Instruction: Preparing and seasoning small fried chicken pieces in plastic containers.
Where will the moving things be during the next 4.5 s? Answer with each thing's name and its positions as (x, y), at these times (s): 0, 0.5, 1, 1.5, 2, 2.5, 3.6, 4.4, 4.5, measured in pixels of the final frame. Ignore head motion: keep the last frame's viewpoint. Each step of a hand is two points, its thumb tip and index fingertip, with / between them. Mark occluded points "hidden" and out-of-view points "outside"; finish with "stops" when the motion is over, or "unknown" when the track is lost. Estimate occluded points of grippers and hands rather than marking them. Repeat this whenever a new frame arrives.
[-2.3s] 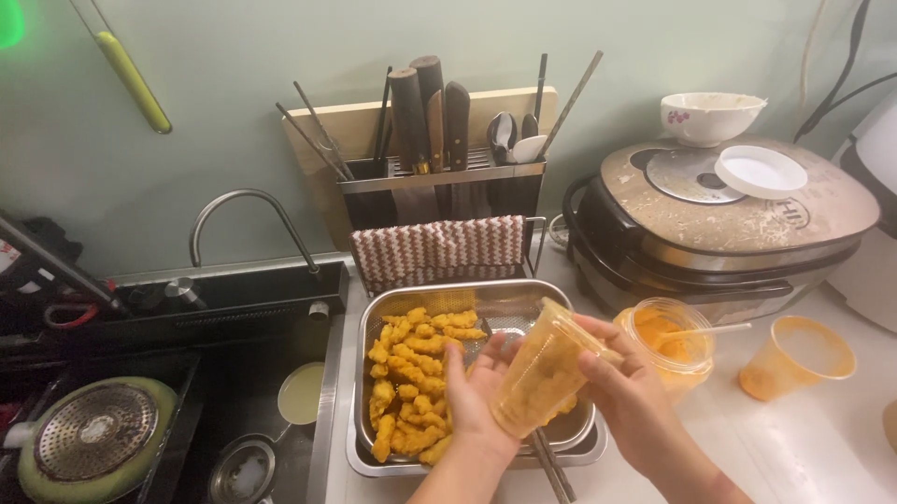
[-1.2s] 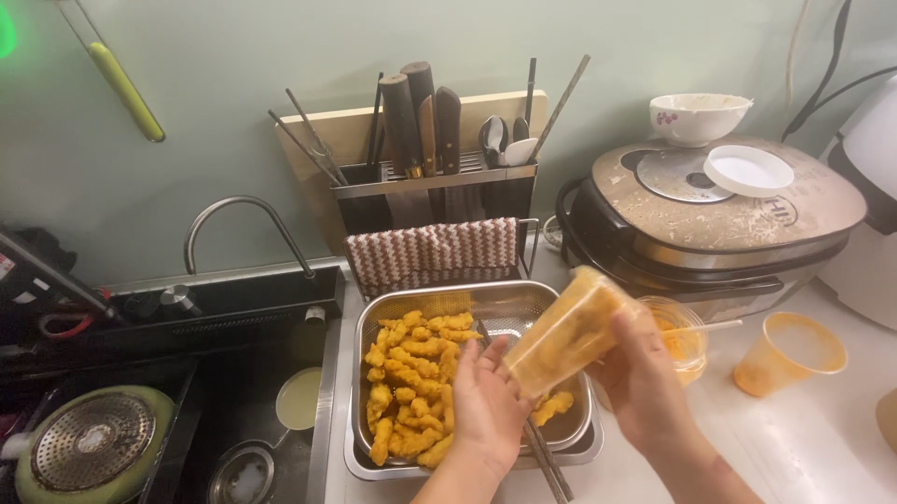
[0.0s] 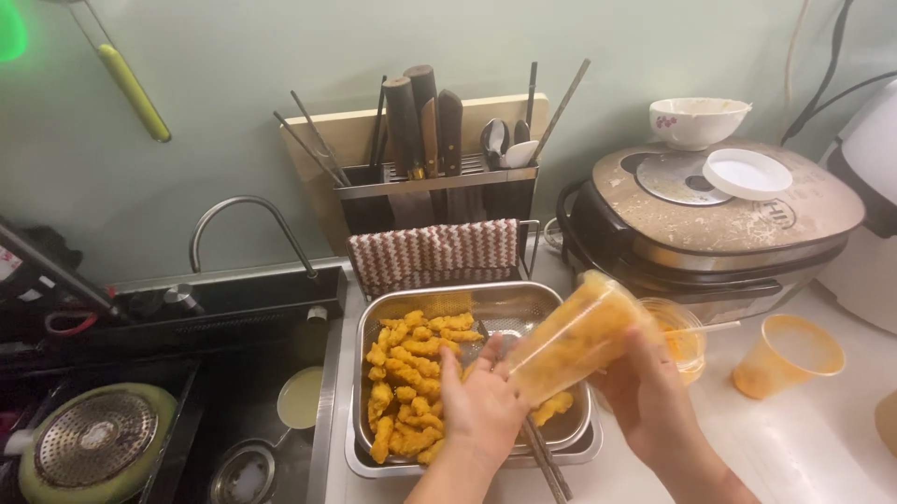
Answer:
clear plastic cup: (575, 344) (555, 352) (558, 348) (547, 356) (543, 378) (549, 375) (559, 371) (557, 374) (553, 376)
clear plastic cup lid: (621, 301) (597, 309) (599, 304) (578, 315) (578, 338) (585, 333) stops
left hand: (440, 346)/(500, 337) (452, 344)/(508, 339) (480, 341)/(511, 342) (504, 351)/(539, 366) (446, 345)/(503, 342) (443, 348)/(495, 345) (505, 364)/(566, 411) (454, 350)/(507, 352) (457, 349)/(513, 349)
right hand: (633, 331)/(601, 308) (615, 334)/(591, 313) (614, 327)/(595, 313) (603, 355)/(609, 303) (583, 363)/(574, 326) (596, 348)/(576, 322) (606, 356)/(592, 314) (611, 354)/(597, 330) (617, 347)/(596, 325)

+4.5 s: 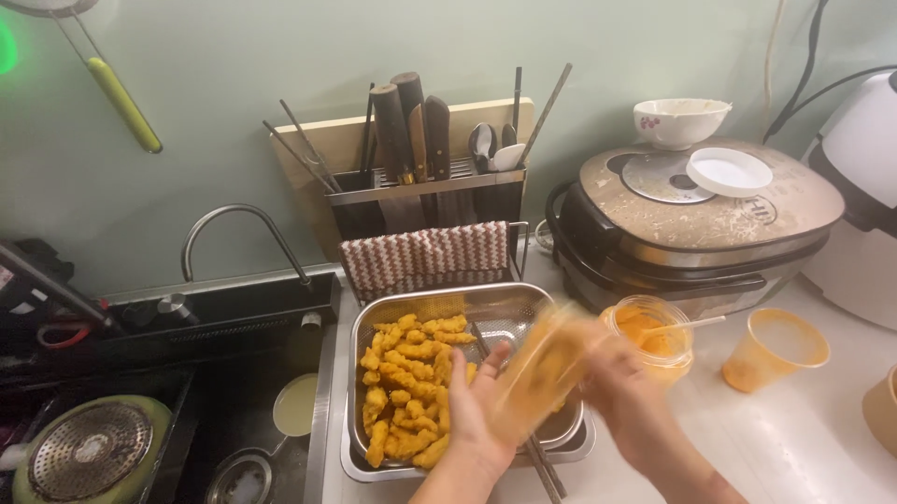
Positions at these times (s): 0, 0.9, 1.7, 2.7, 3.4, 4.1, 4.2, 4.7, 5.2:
clear plastic cup: (544, 375) (535, 396) (573, 432) (441, 415) (744, 418) (815, 383) (802, 375) (812, 374) (824, 371)
clear plastic cup lid: (579, 328) (554, 350) (662, 403) hidden (564, 432) stops
pair of dark wooden chopsticks: (537, 454) (537, 454) (537, 454) (429, 454) outside outside outside outside outside
left hand: (450, 351)/(505, 349) (510, 368)/(545, 378) (598, 469)/(581, 417) (463, 460)/(437, 371) (783, 475)/(739, 385) (834, 418)/(800, 354) (825, 413)/(787, 350) (835, 410)/(788, 347) (840, 403)/(798, 339)
right hand: (606, 344)/(585, 324) (575, 368)/(553, 347) (679, 388)/(651, 363) (517, 449)/(495, 429) outside outside outside outside outside

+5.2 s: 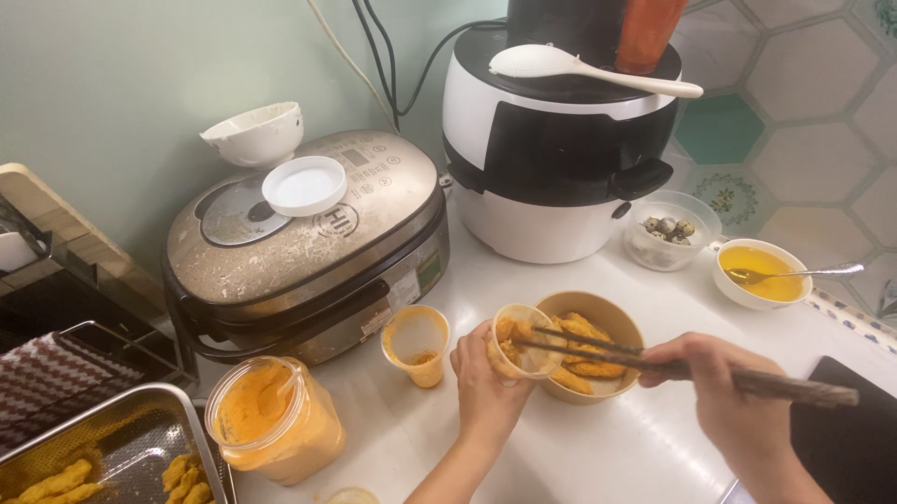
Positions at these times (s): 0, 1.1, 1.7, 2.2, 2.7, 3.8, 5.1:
clear plastic cup: (523, 344) (514, 349) (524, 358) (505, 353) (520, 361) (528, 370) (535, 374)
pair of dark wooden chopsticks: (684, 368) (696, 340) (698, 354) (723, 313) (695, 353) (719, 346) (650, 385)
left hand: (542, 370)/(496, 322) (536, 382)/(492, 331) (543, 388)/(507, 330) (531, 382)/(485, 330) (548, 395)/(513, 337) (544, 403)/(516, 341) (547, 402)/(528, 340)
right hand: (691, 340)/(656, 355) (733, 310)/(677, 332) (695, 343)/(673, 336) (790, 271)/(733, 280) (688, 348)/(666, 341) (758, 318)/(727, 330) (618, 399)/(606, 381)

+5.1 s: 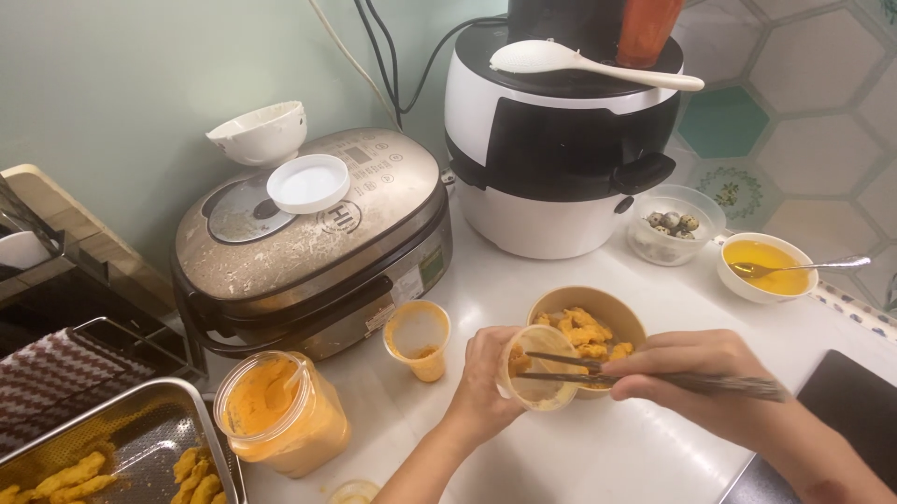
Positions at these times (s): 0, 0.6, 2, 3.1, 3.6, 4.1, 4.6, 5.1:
clear plastic cup: (538, 368) (514, 359) (394, 350) (132, 397) outside outside outside outside
pair of dark wooden chopsticks: (652, 377) (736, 324) (698, 304) hidden (307, 463) (318, 469) (269, 443) (248, 437)
left hand: (550, 396)/(531, 335) (534, 391)/(504, 330) (421, 370)/(375, 342) (149, 416)/(127, 362) outside outside outside outside
right hand: (620, 392)/(608, 374) (757, 292)/(726, 309) (715, 268)/(697, 297) unknown

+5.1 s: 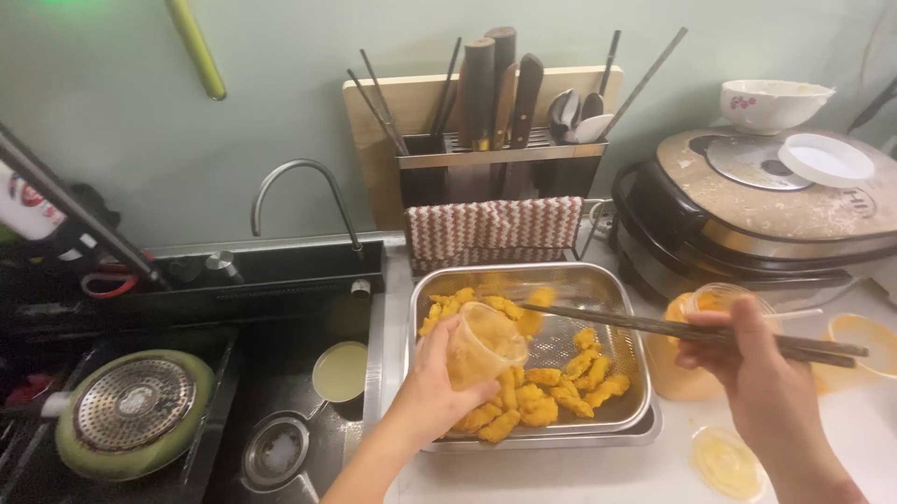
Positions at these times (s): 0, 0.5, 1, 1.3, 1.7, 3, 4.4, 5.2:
clear plastic cup: (484, 347) (475, 348) (485, 335) (446, 321) (440, 326) (447, 335) (464, 339) (456, 317)
pair of dark wooden chopsticks: (690, 330) (626, 374) (692, 315) (647, 353) (617, 350) (595, 377) (665, 339) (638, 349)
left hand: (496, 387)/(460, 318) (491, 370)/(465, 313) (502, 366)/(468, 306) (468, 345)/(431, 294) (461, 353)/(424, 299) (469, 343)/(436, 296) (489, 369)/(446, 304) (491, 344)/(449, 287)
right hand: (745, 307)/(693, 321) (623, 365)/(614, 367) (722, 296)/(687, 298) (647, 348)/(635, 339) (628, 331)/(605, 340) (574, 377)/(578, 378) (666, 318)/(654, 334) (644, 321)/(634, 339)

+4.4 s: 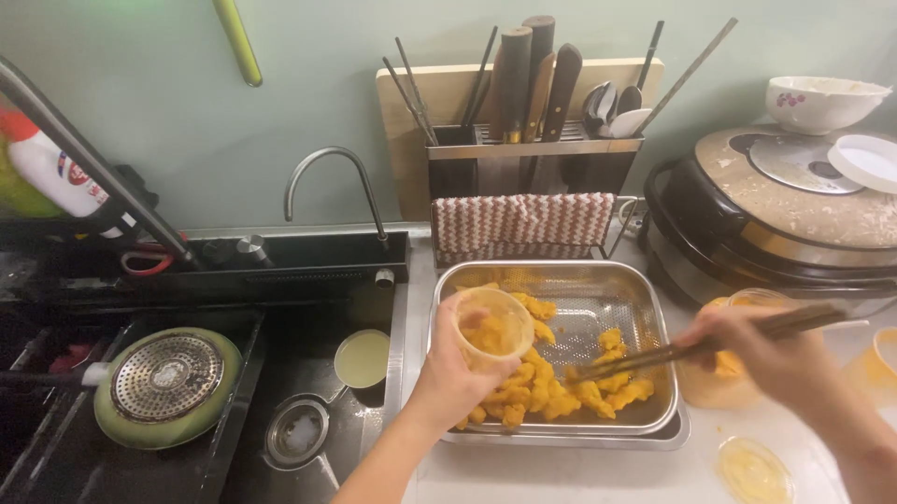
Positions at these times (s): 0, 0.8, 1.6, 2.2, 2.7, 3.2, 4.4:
clear plastic cup: (491, 332) (484, 310) (488, 308) (491, 324) (509, 322) (495, 330) (517, 345)
pair of dark wooden chopsticks: (701, 346) (670, 354) (732, 304) (662, 326) (706, 300) (644, 385) (593, 406)
left hand: (515, 363)/(475, 296) (519, 339)/(479, 279) (525, 333)/(481, 270) (520, 357)/(482, 294) (543, 355)/(501, 287) (523, 360)/(487, 297) (546, 366)/(511, 306)
right hand: (703, 324)/(689, 340) (678, 326)/(665, 344) (770, 286)/(732, 289) (663, 313)/(649, 321) (815, 271)/(739, 297) (633, 389)/(627, 379) (590, 450)/(571, 376)

